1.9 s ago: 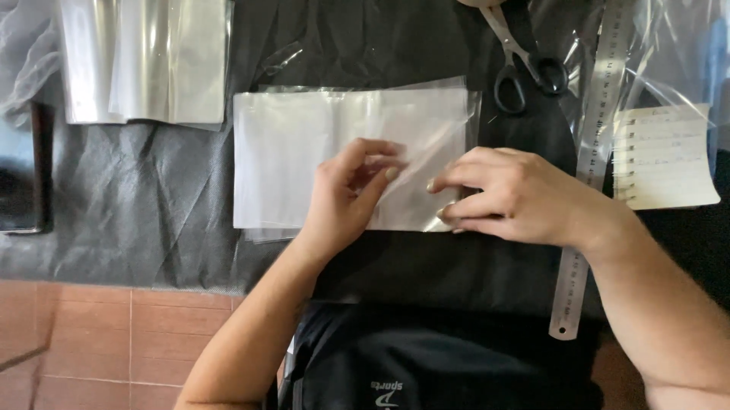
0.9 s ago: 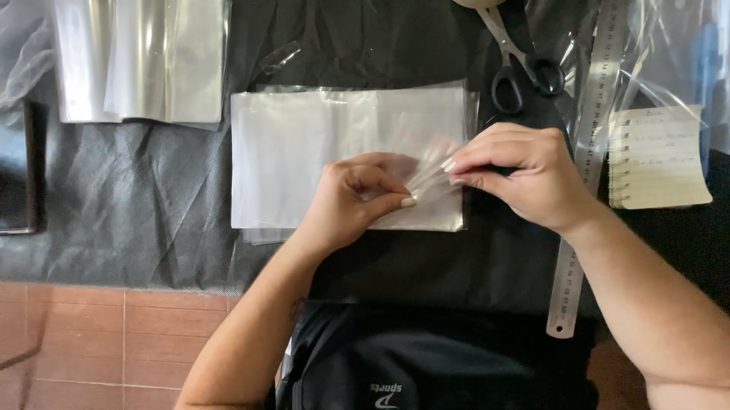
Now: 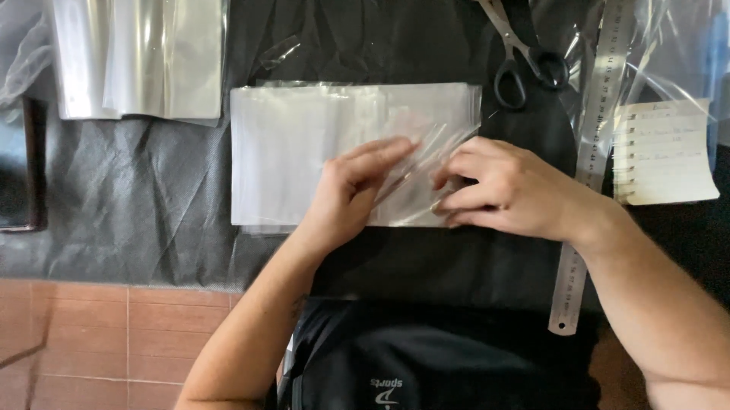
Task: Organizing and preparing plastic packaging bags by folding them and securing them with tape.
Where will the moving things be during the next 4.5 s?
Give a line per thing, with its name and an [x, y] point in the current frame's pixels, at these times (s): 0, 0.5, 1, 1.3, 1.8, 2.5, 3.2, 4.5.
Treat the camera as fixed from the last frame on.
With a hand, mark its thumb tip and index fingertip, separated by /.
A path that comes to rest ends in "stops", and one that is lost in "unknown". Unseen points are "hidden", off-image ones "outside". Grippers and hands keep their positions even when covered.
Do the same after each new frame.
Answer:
left hand: [381, 174]/[412, 148] [416, 200]/[419, 194] [406, 184]/[395, 172] [401, 179]/[422, 164] [406, 181]/[393, 173] [388, 194]/[413, 185] [400, 174]/[389, 165] [387, 178]/[420, 165]
right hand: [446, 225]/[437, 211] [431, 181]/[428, 184] [446, 180]/[437, 166] [440, 172]/[436, 166] [448, 219]/[447, 195] [433, 167]/[435, 170] [434, 172]/[433, 158] [434, 170]/[432, 172]

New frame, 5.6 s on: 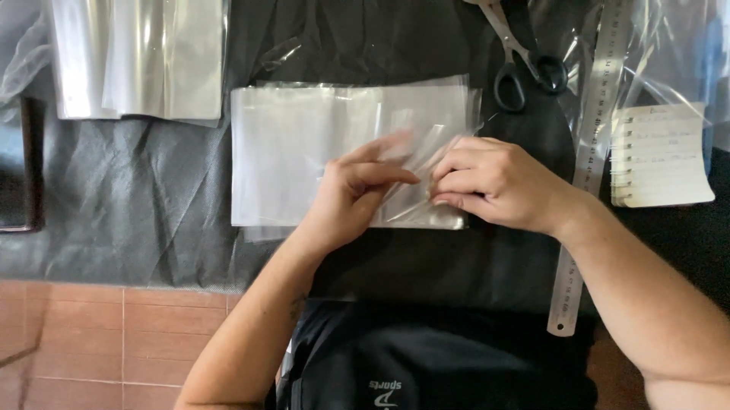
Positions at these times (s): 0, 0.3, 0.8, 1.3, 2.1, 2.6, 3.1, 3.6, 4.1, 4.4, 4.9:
left hand: [390, 180]/[420, 176] [405, 201]/[416, 192] [412, 192]/[402, 180] [400, 172]/[388, 171] [385, 176]/[405, 129] [409, 191]/[405, 181] [376, 170]/[401, 125] [410, 195]/[414, 185] [413, 196]/[403, 184] [404, 174]/[385, 131] [406, 184]/[407, 176]
right hand: [429, 196]/[432, 197] [428, 179]/[428, 185] [431, 181]/[433, 166] [443, 196]/[443, 149] [437, 191]/[431, 191] [443, 187]/[455, 168] [457, 201]/[450, 208] [435, 179]/[424, 173] [439, 208]/[449, 156] [442, 200]/[438, 196] [421, 158]/[421, 148]

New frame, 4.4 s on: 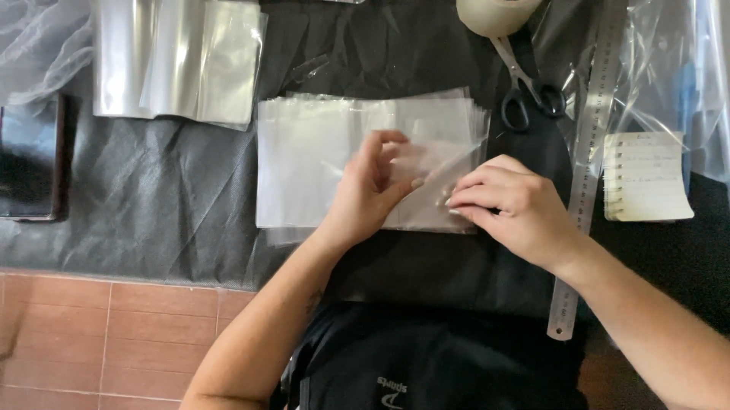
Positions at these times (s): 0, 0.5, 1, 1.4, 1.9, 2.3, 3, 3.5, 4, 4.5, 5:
left hand: [421, 182]/[405, 142] [422, 191]/[423, 184] [401, 171]/[407, 143] [421, 182]/[420, 177] [427, 199]/[423, 192] [422, 187]/[397, 186] [432, 213]/[396, 107] [444, 211]/[481, 190] [439, 220]/[446, 226] [363, 177]/[400, 153] [411, 208]/[403, 184]
right hand: [455, 206]/[452, 203] [439, 167]/[441, 157] [464, 223]/[458, 215] [456, 190]/[445, 190] [441, 169]/[430, 168] [463, 236]/[447, 221] [457, 189]/[450, 186] [492, 139]/[471, 193] [457, 165]/[478, 181] [464, 194]/[459, 156] [435, 185]/[423, 177]

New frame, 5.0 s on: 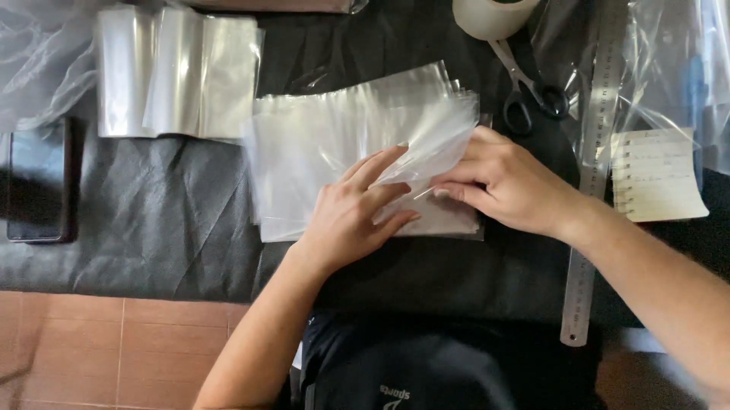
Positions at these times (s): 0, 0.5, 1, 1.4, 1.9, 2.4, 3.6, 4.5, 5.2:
left hand: [414, 215]/[406, 192] [402, 200]/[399, 191] [400, 193]/[385, 189] [371, 175]/[406, 165] [393, 182]/[401, 175] [402, 187]/[401, 180] [399, 201]/[379, 164] [386, 197]/[407, 166] [412, 223]/[411, 197]
right hand: [437, 191]/[425, 183] [450, 206]/[468, 158] [438, 192]/[442, 185] [436, 178]/[431, 162] [433, 167]/[429, 153] [431, 164]/[424, 164] [419, 186]/[392, 133] [448, 209]/[447, 199] [446, 194]/[448, 191]

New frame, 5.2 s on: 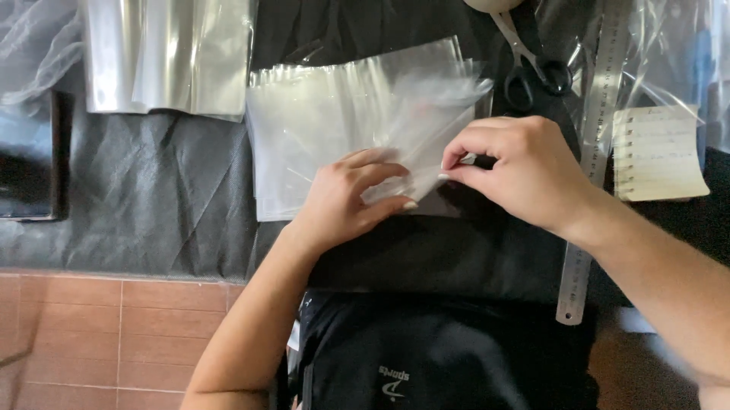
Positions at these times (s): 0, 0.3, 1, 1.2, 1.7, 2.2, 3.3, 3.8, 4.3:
left hand: [409, 201]/[408, 175] [393, 177]/[396, 179] [403, 186]/[394, 174] [400, 180]/[399, 175] [367, 170]/[371, 105] [394, 176]/[395, 177] [413, 208]/[409, 179] [394, 175]/[394, 175] [378, 177]/[402, 166]
right hand: [444, 172]/[446, 169] [447, 187]/[449, 126] [440, 174]/[454, 166] [433, 184]/[453, 169] [457, 151]/[435, 154] [439, 123]/[435, 115] [439, 165]/[438, 162] [455, 212]/[449, 188] [464, 176]/[437, 173]

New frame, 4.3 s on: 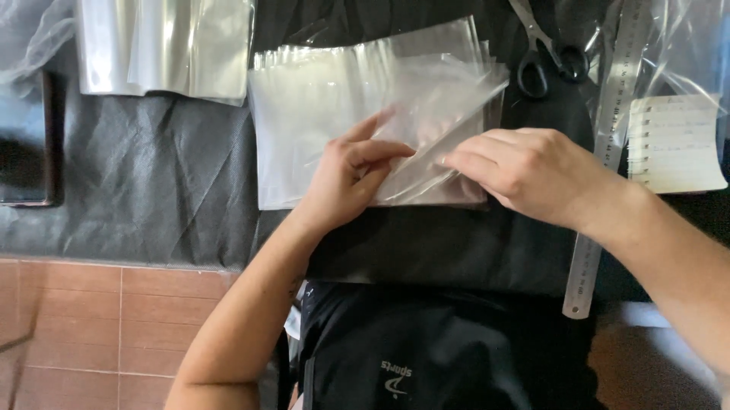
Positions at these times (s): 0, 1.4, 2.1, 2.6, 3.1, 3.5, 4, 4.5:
left hand: [385, 165]/[410, 154] [396, 163]/[403, 158] [378, 165]/[401, 158] [398, 159]/[400, 157] [391, 169]/[414, 160] [407, 176]/[413, 168] [413, 179]/[401, 177] [406, 161]/[392, 163]
right hand: [474, 165]/[446, 161] [478, 175]/[479, 168] [444, 111]/[444, 108] [452, 138]/[482, 104] [472, 189]/[463, 181] [449, 149]/[449, 144] [468, 181]/[471, 137] [455, 179]/[460, 169]

